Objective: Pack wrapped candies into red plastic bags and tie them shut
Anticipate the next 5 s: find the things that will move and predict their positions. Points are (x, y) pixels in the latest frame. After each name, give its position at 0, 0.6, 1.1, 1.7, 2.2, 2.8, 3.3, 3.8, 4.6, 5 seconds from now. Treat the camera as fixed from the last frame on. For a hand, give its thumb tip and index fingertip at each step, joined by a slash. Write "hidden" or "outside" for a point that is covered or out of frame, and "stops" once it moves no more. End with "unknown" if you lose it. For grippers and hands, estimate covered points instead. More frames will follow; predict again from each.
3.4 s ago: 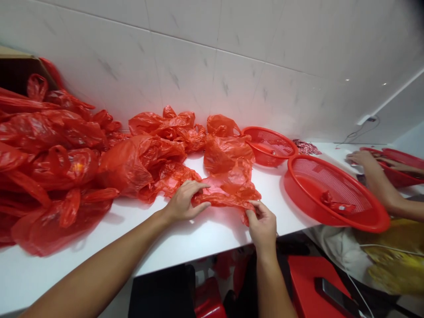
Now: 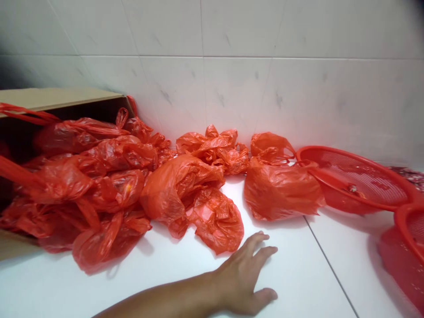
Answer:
red plastic bag: (217, 221) (217, 221) (205, 222) (259, 277) (304, 296) (294, 266) (274, 264) (274, 265) (244, 220) (259, 244)
left hand: (275, 311)/(277, 250) (272, 313)/(279, 264) (247, 244)/(250, 236) outside/(270, 253) (253, 277)/(289, 285) (250, 233)/(253, 223) (240, 215)/(235, 212) (241, 227)/(231, 240) (244, 233)/(255, 222) (254, 267)/(246, 234)

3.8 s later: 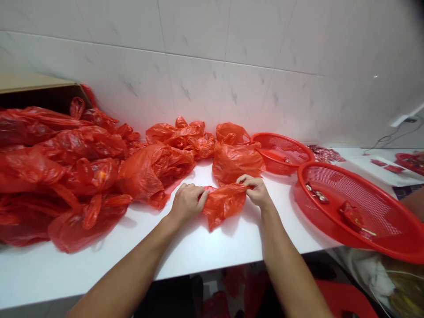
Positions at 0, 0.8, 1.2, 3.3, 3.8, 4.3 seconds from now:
red plastic bag: (224, 203) (207, 183) (219, 194) (236, 220) (239, 218) (231, 230)
handful of wrapped candies: (317, 193) (317, 193) (317, 193) hidden hidden (225, 212)
left hand: (206, 193)/(200, 203) (209, 198)/(218, 189) (219, 221)/(214, 202) (228, 242)/(221, 215) (230, 234)/(224, 213) (212, 204)/(212, 191)
right hand: (243, 191)/(243, 192) (236, 190)/(230, 196) (225, 203)/(219, 197) unknown

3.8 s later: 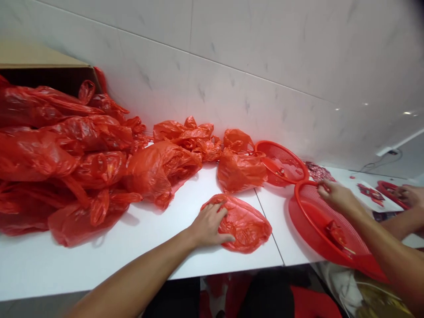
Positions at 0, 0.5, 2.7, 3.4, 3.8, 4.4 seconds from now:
red plastic bag: (240, 224) (233, 237) (230, 222) (231, 221) (231, 220) (234, 217)
left hand: (232, 240)/(227, 218) (218, 209)/(219, 196) (211, 188)/(213, 193) (213, 191)/(214, 194) (211, 189)/(212, 195) (211, 187)/(221, 193)

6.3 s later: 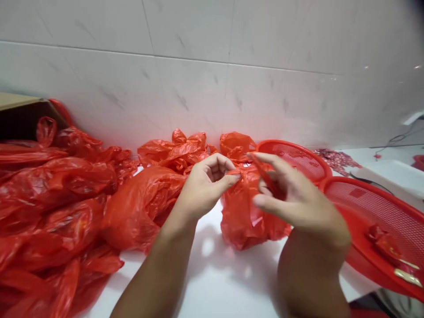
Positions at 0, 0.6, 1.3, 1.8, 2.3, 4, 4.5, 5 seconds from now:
red plastic bag: (246, 212) (234, 215) (244, 204) (238, 213) (238, 216) (232, 236) (359, 187) (62, 231)
left hand: (244, 178)/(235, 173) (245, 182)/(248, 173) (260, 200)/(261, 196) (262, 209)/(268, 215) (254, 194)/(255, 196) (237, 213)/(248, 194) outside/(282, 302) (230, 261)/(236, 232)
right hand: (254, 205)/(249, 161) (247, 169)/(233, 180) (255, 184)/(242, 159) (271, 156)/(240, 182) (276, 158)/(246, 182) (250, 204)/(262, 214) (382, 157)/(365, 169) (225, 201)/(208, 175)

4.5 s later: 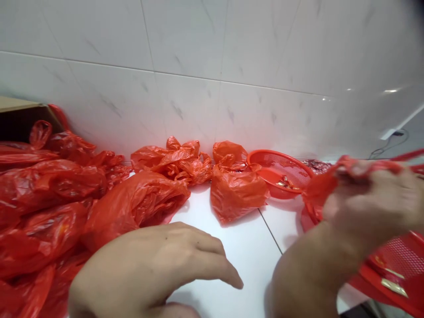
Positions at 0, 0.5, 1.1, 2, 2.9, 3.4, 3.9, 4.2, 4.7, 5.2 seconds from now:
red plastic bag: (328, 190) (48, 235) stops
red plastic bag: (197, 170) (197, 170) (197, 170) (201, 170) (223, 274) (231, 285) (223, 268) (220, 275) (226, 290) (236, 282)
left hand: outside/(250, 294) (210, 261)/(219, 233) (212, 253)/(222, 227) (207, 183)/(202, 179) outside (227, 293)/(228, 297) (220, 280)/(222, 251) (223, 287)/(226, 258) (228, 292)/(221, 268) (233, 308)/(228, 276)
right hand: (341, 162)/(330, 173) (208, 202)/(194, 178) (237, 190)/(235, 178) (248, 199)/(236, 193) (261, 313)/(251, 299) (250, 275)/(250, 278) (272, 316)/(267, 308) (230, 271)/(229, 246) (305, 305)/(299, 300) unknown

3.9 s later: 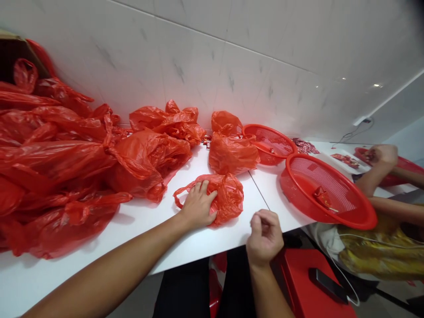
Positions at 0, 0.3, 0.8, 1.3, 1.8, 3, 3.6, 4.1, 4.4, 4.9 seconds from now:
red plastic bag: (219, 198) (218, 197) (223, 202) (229, 202) (234, 208) (233, 205) (228, 204) (226, 200) (229, 199) (233, 200)
handful of wrapped candies: hidden hidden hidden hidden hidden hidden (221, 202) (225, 197) (233, 202) (236, 203)
left hand: (214, 210)/(216, 193) (217, 213)/(219, 197) (221, 214)/(215, 203) (225, 222)/(220, 207) (226, 219)/(221, 203) (225, 217)/(219, 202) (220, 210)/(220, 181) (222, 210)/(221, 182) (219, 200)/(223, 188) (200, 189)/(193, 176)
right hand: (252, 212)/(250, 210) (224, 199)/(223, 184) (273, 209)/(270, 209) unknown

